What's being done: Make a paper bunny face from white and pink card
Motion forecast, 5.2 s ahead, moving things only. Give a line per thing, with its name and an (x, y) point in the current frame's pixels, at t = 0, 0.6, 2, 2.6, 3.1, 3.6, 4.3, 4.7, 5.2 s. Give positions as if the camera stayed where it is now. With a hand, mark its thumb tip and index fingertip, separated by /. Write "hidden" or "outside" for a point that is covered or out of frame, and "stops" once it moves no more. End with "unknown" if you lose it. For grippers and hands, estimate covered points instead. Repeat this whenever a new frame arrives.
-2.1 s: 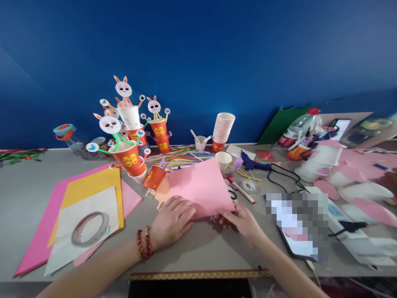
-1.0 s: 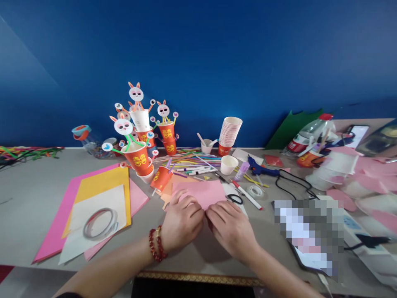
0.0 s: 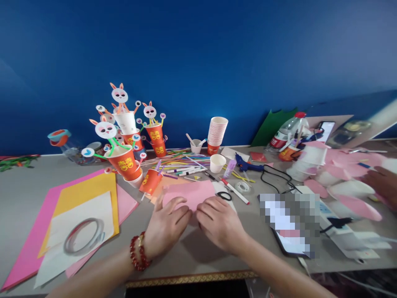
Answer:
left hand: (189, 216)/(194, 215) (180, 215)/(184, 216) (170, 224)/(171, 220) (166, 222)/(166, 225) (161, 222)/(164, 223) (158, 228)/(163, 228) (165, 228)/(168, 228) (165, 225)/(169, 223) (133, 195)/(126, 194)
right hand: (198, 215)/(198, 219) (239, 204)/(236, 207) (212, 216)/(206, 215) (213, 217)/(208, 216) (217, 218)/(213, 218) stops

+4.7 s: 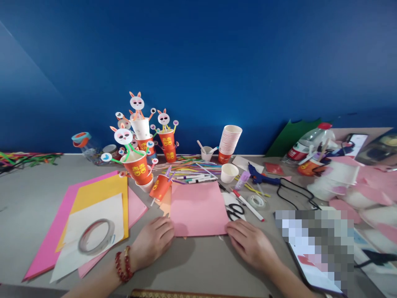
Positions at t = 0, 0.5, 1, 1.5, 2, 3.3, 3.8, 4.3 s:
red cup bunny craft with green arms: (137, 168) (137, 168) (137, 167) (107, 159) (85, 157) (130, 165) stops
left hand: (173, 235)/(177, 234) (144, 201)/(138, 200) (147, 178)/(127, 163) (126, 169)/(117, 160) (107, 166)/(93, 160) (144, 179)/(135, 169) (146, 180)/(140, 170) unknown

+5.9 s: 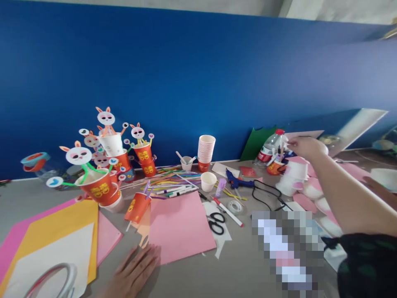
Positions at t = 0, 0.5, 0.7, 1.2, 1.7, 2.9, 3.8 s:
silver craft knife: hidden hidden (290, 139) (210, 234) (192, 246) (197, 271) (217, 254)
left hand: outside/(162, 259) (145, 278)/(161, 258) outside/(162, 257) (166, 251)/(176, 242) (181, 257)/(184, 253) (187, 270)/(182, 264) (212, 255)/(209, 252)

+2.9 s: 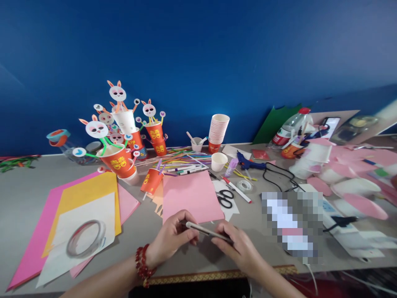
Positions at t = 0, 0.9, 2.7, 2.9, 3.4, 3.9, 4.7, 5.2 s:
silver craft knife: (208, 233) (227, 222) (234, 210) (238, 210) (238, 216) (241, 219) (250, 222) (246, 222)
left hand: (200, 230)/(196, 227) (223, 221)/(219, 220) (110, 221)/(114, 212) (180, 224)/(188, 208) (193, 222)/(199, 210) (205, 254)/(211, 217) (204, 251)/(210, 217) (203, 251)/(211, 217)
right hand: (213, 235)/(219, 241) (236, 222)/(234, 241) (239, 216)/(235, 209) (244, 216)/(239, 211) (246, 220)/(238, 213) (250, 223)/(239, 215) (251, 223)/(255, 231) (247, 224)/(262, 236)

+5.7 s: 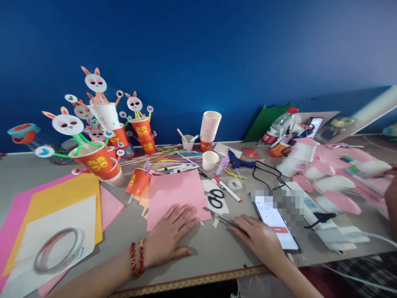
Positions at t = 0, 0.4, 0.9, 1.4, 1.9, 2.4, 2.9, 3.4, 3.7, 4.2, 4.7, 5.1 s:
silver craft knife: (227, 221) (228, 227) (227, 226) (228, 226) (227, 226) (226, 228) (222, 229) (223, 230) (222, 229) (218, 228) (216, 231) (211, 231)
left hand: (193, 256)/(200, 219) (194, 256)/(202, 220) (204, 259)/(210, 215) (204, 259)/(211, 215) (204, 259)/(211, 216) (203, 259)/(210, 215) (204, 260)/(210, 214) (192, 262)/(202, 217) (192, 261)/(202, 219) unknown
right hand: (233, 225)/(234, 227) (237, 230)/(230, 221) (238, 230)/(230, 222) (239, 230)/(229, 223) (239, 231)/(230, 224) (237, 233)/(228, 225) (235, 235)/(225, 226) (235, 234)/(225, 225) (236, 234)/(223, 226) (233, 234)/(220, 226) (230, 236)/(217, 228) (223, 236)/(213, 228)

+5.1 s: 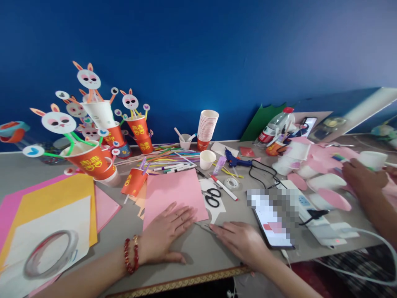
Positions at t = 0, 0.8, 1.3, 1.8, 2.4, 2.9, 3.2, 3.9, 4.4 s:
silver craft knife: (208, 229) (199, 231) (195, 230) (189, 232) (179, 235) (173, 236) (169, 237) (158, 241) (196, 226)
left hand: (186, 266)/(197, 218) (181, 268)/(193, 219) (171, 268)/(185, 219) (163, 258)/(173, 211) (157, 267)/(170, 216) (147, 274)/(162, 222) (143, 266)/(158, 219) (137, 264)/(154, 221) (151, 237)/(158, 219)
right hand: (220, 234)/(210, 226) (211, 237)/(202, 229) (208, 237)/(199, 229) (202, 237)/(192, 232) (189, 241)/(181, 234) (184, 241)/(176, 233) (180, 243)/(171, 234) (171, 247)/(160, 239) (204, 232)/(196, 225)

